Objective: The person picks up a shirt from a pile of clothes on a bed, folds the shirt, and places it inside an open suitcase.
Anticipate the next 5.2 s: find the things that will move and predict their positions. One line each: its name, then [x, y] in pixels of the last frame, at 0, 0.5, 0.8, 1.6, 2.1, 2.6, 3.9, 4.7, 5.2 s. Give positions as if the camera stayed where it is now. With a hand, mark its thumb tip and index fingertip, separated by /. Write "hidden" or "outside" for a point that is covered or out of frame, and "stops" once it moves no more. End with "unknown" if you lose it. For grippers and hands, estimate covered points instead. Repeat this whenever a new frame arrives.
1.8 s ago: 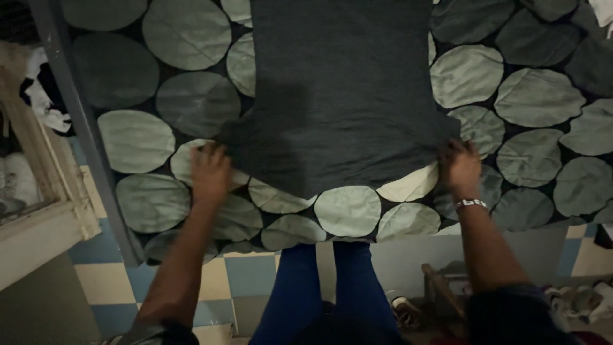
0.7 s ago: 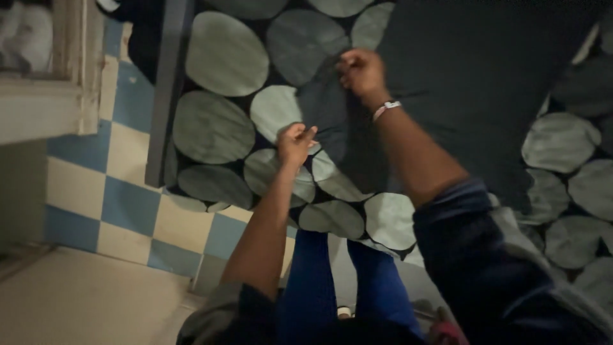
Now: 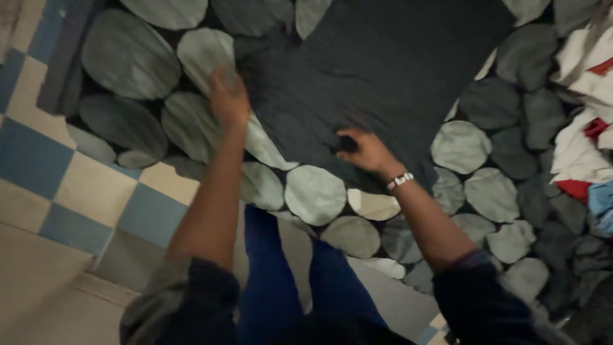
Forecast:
dark gray T-shirt: [378, 72] [382, 70] [373, 79] [428, 114] [430, 111] [439, 117] [425, 114] [432, 127] [421, 121]
left hand: [242, 78]/[226, 70] [350, 179]/[342, 176] [357, 182]/[353, 192] [381, 203]/[367, 200] [420, 200]/[416, 183] [421, 202]/[416, 193] [359, 190]/[354, 194] [401, 216]/[397, 189] [386, 201]/[385, 189]
right hand: [340, 157]/[340, 134] [370, 191]/[368, 176] [364, 193]/[369, 185] [404, 185]/[390, 182] [436, 179]/[413, 179] [430, 194]/[412, 183] [428, 210]/[409, 199] [438, 217]/[419, 200] [443, 188]/[426, 192]

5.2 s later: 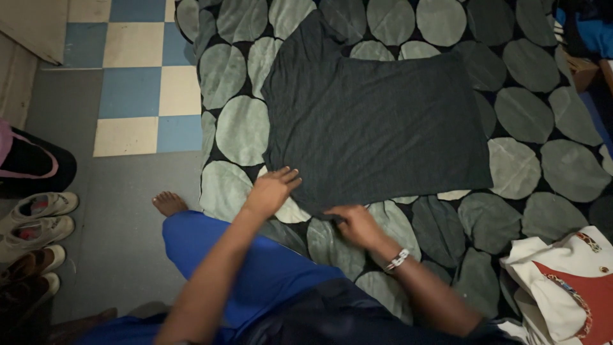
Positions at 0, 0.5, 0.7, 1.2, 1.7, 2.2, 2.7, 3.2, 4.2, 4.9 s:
dark gray T-shirt: [375, 127] [375, 120] [372, 117] [372, 118] [372, 118] [375, 116] [374, 116] [373, 119] [370, 122] [369, 116]
left hand: [287, 191]/[298, 180] [285, 169]/[286, 164] [281, 164]/[283, 153] [300, 159]/[299, 158] [307, 156]/[303, 152] [305, 156]/[293, 155] [292, 158]/[283, 163] [296, 167]/[288, 164] [291, 75]/[283, 52] [285, 63]/[284, 55]
right hand: [343, 223]/[326, 210] [369, 156]/[364, 147] [368, 153]/[371, 140] [370, 165]/[372, 165] [341, 151]/[345, 146] [348, 140]/[351, 136] [357, 143]/[357, 143] [334, 141]/[335, 136] [325, 41]/[335, 13] [337, 27]/[333, 20]

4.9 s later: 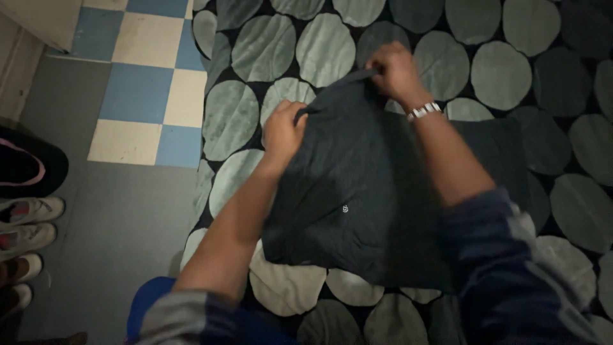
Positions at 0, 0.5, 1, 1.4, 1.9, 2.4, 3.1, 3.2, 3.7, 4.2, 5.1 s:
dark gray T-shirt: [397, 192] [404, 201] [396, 199] [394, 196] [403, 204] [401, 197] [398, 195] [398, 195] [398, 195] [395, 188] [397, 172]
left hand: [307, 117]/[307, 107] [320, 165]/[319, 145] [294, 130]/[293, 130] [300, 135]/[279, 114] [294, 222]/[269, 181] outside outside outside outside/[371, 339] [339, 271]/[356, 249] [309, 231]/[312, 222]
right hand: [377, 77]/[373, 69] [400, 146]/[393, 135] [376, 112]/[381, 108] [373, 119]/[382, 102] [378, 253]/[395, 227] [368, 141]/[382, 132] [428, 103]/[431, 106] [378, 176]/[390, 166] [420, 319]/[427, 300] [484, 304]/[496, 277] [558, 245]/[554, 236]

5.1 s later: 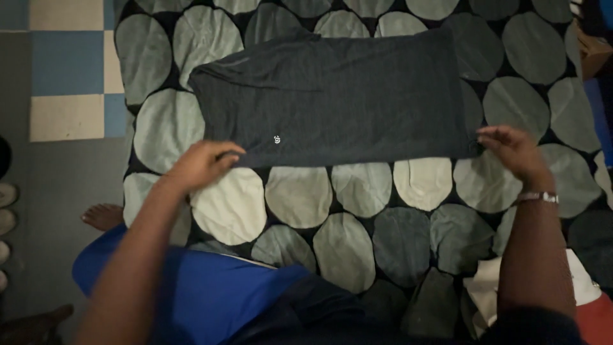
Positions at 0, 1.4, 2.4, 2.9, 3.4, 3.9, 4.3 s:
dark gray T-shirt: [335, 101] [335, 97] [333, 110] [337, 105] [335, 122] stops
left hand: [237, 159]/[242, 152] [261, 169]/[249, 126] [275, 52]/[269, 34] [273, 47]/[273, 37] [275, 115]/[279, 100] [228, 87]/[222, 80] [234, 72]/[232, 66]
right hand: [483, 142]/[480, 135] [306, 143]/[319, 105] [425, 49]/[437, 37] [462, 36]/[464, 28] [465, 95]/[463, 84] [430, 77]/[434, 71] [456, 72]/[462, 69]

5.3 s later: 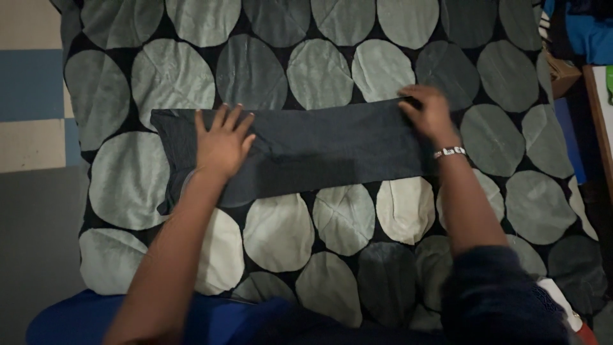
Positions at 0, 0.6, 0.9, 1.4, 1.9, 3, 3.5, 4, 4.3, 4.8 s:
dark gray T-shirt: [302, 150] [307, 150] [309, 151] [305, 148] [291, 152] [306, 147] [296, 148] [295, 147] [288, 148] [262, 152]
left hand: [254, 138]/[252, 114] [209, 123]/[199, 94] [164, 132]/[131, 109] [159, 119]/[151, 119] [190, 153]/[147, 124] [323, 172]/[308, 132] [365, 168]/[359, 129] [348, 180]/[335, 142] [342, 156]/[330, 129] [277, 146]/[289, 144]
right hand: [403, 104]/[403, 93] [353, 124]/[350, 104] [226, 150]/[225, 128] [169, 110]/[172, 102] [343, 146]/[346, 138] [452, 155]/[424, 124] [435, 148]/[413, 124] [450, 136]/[431, 110] [402, 123]/[391, 102] [307, 194]/[306, 150]

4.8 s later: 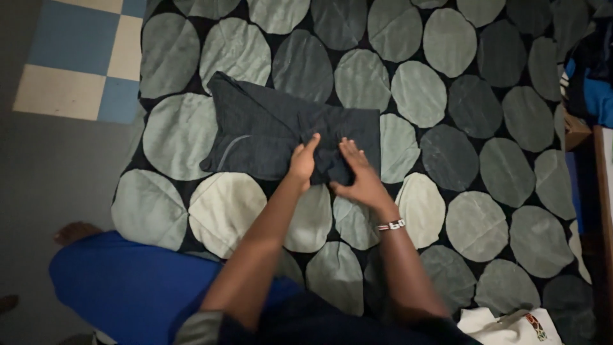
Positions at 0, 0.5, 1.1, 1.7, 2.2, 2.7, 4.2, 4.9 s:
left hand: [314, 136]/[322, 139] [312, 116]/[304, 118] [313, 140]/[300, 121] [361, 181]/[364, 187] [366, 194]/[371, 198] [326, 187]/[334, 169] [373, 232]/[378, 205] [378, 183]/[384, 193]
right hand: [334, 185]/[341, 144] [375, 136]/[377, 147] [382, 126]/[390, 117] [373, 119]/[373, 114] [385, 114]/[387, 108] [380, 161]/[390, 158] [381, 114]/[388, 106] [380, 113]/[381, 111]

